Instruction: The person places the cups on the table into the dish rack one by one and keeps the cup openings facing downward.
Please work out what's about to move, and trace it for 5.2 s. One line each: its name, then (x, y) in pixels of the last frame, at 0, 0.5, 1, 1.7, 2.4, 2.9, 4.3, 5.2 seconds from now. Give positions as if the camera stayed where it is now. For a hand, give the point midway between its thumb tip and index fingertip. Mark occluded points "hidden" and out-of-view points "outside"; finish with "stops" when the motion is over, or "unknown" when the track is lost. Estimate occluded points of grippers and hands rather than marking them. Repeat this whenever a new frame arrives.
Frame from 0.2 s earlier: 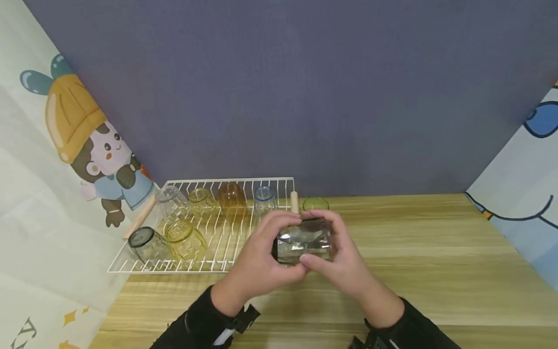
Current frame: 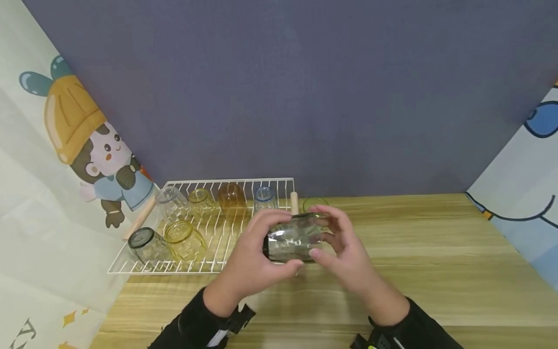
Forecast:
smoky gray glass cup: (295, 238) (250, 208) (235, 229) (224, 238) (222, 241) (205, 241) stops
green glass cup: (314, 207) (314, 207) (314, 207) (314, 207) (314, 207) (314, 207) (300, 211) (300, 209)
left hand: (299, 243) (254, 214) (245, 228) (235, 237) (230, 240) (245, 246) (270, 284) (272, 285)
right hand: (316, 230) (326, 233) (316, 248) (316, 235) (321, 216) (322, 213) (304, 213) (305, 211)

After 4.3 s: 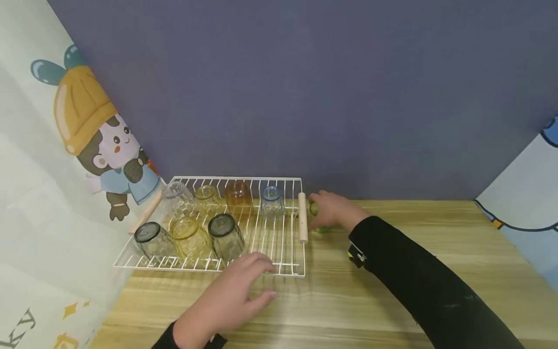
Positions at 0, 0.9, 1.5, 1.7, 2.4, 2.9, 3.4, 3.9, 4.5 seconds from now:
green glass cup: (315, 211) (315, 209) (325, 219) (326, 221) (315, 244) (313, 245) (313, 247) (299, 239) (276, 226)
left hand: (278, 285) (280, 286) (278, 286) (276, 282) (292, 243) (318, 243) (324, 248) (308, 239) (284, 226)
right hand: (311, 214) (313, 212) (326, 206) (330, 208) (321, 231) (327, 222) (328, 225) (340, 221) (339, 243)

